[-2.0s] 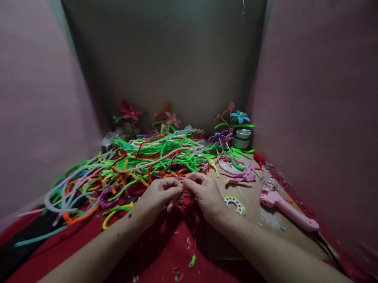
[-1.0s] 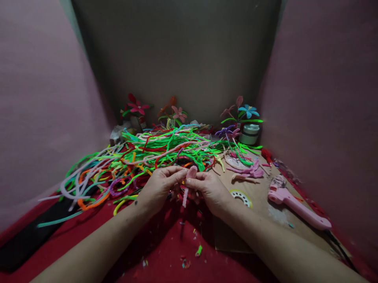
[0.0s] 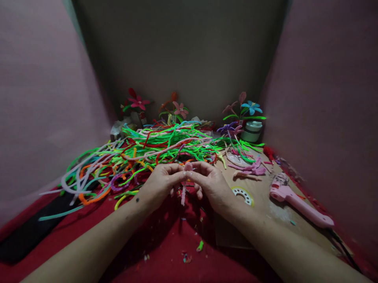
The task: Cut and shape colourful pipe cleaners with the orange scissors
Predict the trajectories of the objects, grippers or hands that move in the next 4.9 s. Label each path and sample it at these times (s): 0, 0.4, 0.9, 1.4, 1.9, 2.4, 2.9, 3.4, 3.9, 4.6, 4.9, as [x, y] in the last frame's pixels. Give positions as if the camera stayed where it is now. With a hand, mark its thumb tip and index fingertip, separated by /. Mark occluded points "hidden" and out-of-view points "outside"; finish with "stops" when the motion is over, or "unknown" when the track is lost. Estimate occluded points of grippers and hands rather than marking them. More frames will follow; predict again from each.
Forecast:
pink pipe cleaner petal: [187, 174] [192, 176] [190, 178] [196, 172] [190, 155] [199, 155] [238, 156] [245, 161] hidden hidden hidden
left hand: [191, 173]/[187, 181] [195, 180]/[191, 190] [192, 183]/[188, 191] [195, 184]/[192, 190] [187, 167]/[185, 172] [195, 166]/[190, 173] [237, 159]/[232, 165] [244, 163]/[236, 169] [244, 166]/[239, 166] [239, 161]/[238, 153] [201, 129]/[200, 130]
right hand: [187, 171]/[186, 170] [194, 166]/[190, 169] [192, 169]/[189, 174] [199, 163]/[196, 168] [189, 169]/[191, 177] [165, 227]/[181, 227] [163, 232]/[167, 230] [165, 228]/[163, 223] [171, 227]/[163, 222] [170, 230]/[173, 231] [167, 229]/[176, 229]

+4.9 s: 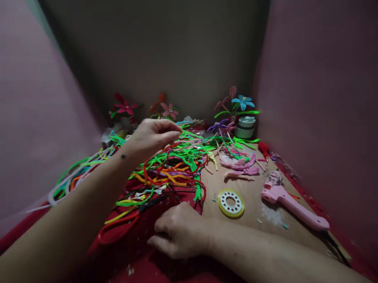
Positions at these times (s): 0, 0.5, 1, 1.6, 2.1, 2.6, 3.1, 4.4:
pile of colourful pipe cleaners: [155, 157] [155, 157] [145, 154] [146, 153] [146, 152] [144, 155] [141, 156] [139, 155]
left hand: [181, 135]/[183, 135] [155, 165]/[160, 148] [154, 149]/[155, 149] [155, 148]/[156, 148] [156, 148]/[158, 146] [153, 158]/[156, 153] [147, 161]/[149, 164] [146, 168]/[150, 164]

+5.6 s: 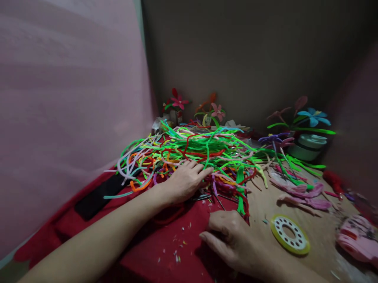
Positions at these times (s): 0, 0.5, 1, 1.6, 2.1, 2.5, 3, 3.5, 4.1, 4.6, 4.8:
darker green pipe cleaner: hidden hidden hidden [210, 180] [210, 180] [213, 184] [255, 183] [216, 180] [210, 174] [210, 177] [210, 177]
left hand: [207, 183]/[212, 171] [196, 144]/[201, 133] [203, 178]/[198, 178] [193, 141]/[196, 140] [192, 157]/[198, 150] [202, 179]/[209, 169] [200, 177]/[207, 169] unknown
right hand: [203, 237]/[217, 247] [204, 234]/[219, 242] [204, 229]/[219, 238] [224, 191]/[227, 185] [217, 189]/[219, 177] [227, 183]/[220, 184] [328, 153]/[318, 158] [267, 162]/[262, 165] [257, 167]/[259, 166] [250, 172]/[248, 168] [253, 170]/[250, 168]

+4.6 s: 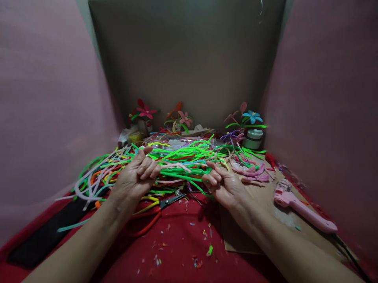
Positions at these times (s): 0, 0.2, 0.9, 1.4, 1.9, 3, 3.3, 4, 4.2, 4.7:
darker green pipe cleaner: [180, 177] [180, 177] [183, 179] [183, 180] [201, 190] [210, 192] [200, 196] [190, 194] [183, 188] [185, 185]
left hand: [144, 152]/[151, 149] [142, 150]/[149, 148] [140, 151]/[144, 149] [133, 147]/[141, 146] [156, 166]/[158, 157] [167, 157]/[167, 160] [174, 154]/[173, 156] [157, 145]/[157, 147] [155, 139]/[156, 140] [170, 156]/[168, 159]
right hand: [213, 165]/[211, 163] [214, 164]/[212, 162] [221, 161]/[217, 160] [223, 162]/[218, 159] [230, 156]/[226, 155] [218, 161]/[212, 160] [205, 175]/[201, 169] [201, 178]/[197, 173] [198, 176]/[196, 169] [193, 173]/[193, 174]

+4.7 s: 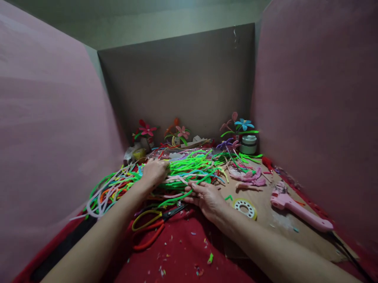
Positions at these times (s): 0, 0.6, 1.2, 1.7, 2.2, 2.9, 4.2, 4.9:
darker green pipe cleaner: [183, 196] [175, 199] stops
pair of lime green pipe cleaners: hidden [185, 151] [178, 164] [179, 174] [179, 169] [180, 176] [183, 181] [184, 183]
left hand: [170, 169]/[169, 172] [168, 162]/[165, 167] [174, 182]/[177, 177] [156, 176]/[161, 174] [178, 178]/[176, 179] [165, 170]/[168, 173] [176, 177]/[178, 178] [182, 184]/[183, 181]
right hand: [191, 184]/[191, 184] [189, 183]/[187, 192] [189, 170]/[186, 172] [205, 169]/[203, 172] [203, 167]/[202, 170] [202, 171]/[202, 173] [194, 178]/[193, 178] [193, 181]/[192, 179]

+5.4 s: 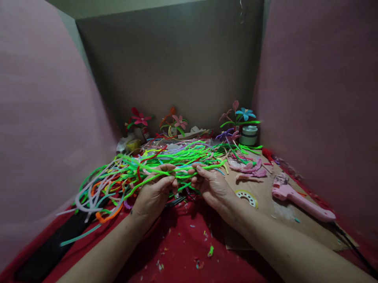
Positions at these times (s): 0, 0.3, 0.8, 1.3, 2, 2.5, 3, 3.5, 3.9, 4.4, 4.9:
pair of lime green pipe cleaners: [182, 175] [180, 174] [181, 169] [179, 166] [181, 171] [182, 176] [185, 179] [186, 182] [189, 195] [191, 206] [211, 216]
left hand: [175, 177]/[175, 172] [171, 174]/[170, 166] [162, 165]/[162, 163] [147, 158]/[150, 160] [147, 160]/[147, 163] [145, 163]/[146, 161] [148, 159]/[149, 173] [151, 162]/[157, 166] unknown
right hand: [196, 167]/[194, 165] [197, 166]/[195, 164] [201, 160]/[198, 161] [206, 161]/[201, 161] [213, 153]/[211, 153] [214, 152]/[215, 154] [219, 151]/[222, 152] [222, 144]/[224, 156] [215, 153]/[222, 161] [217, 152]/[219, 158] [226, 142]/[226, 146]

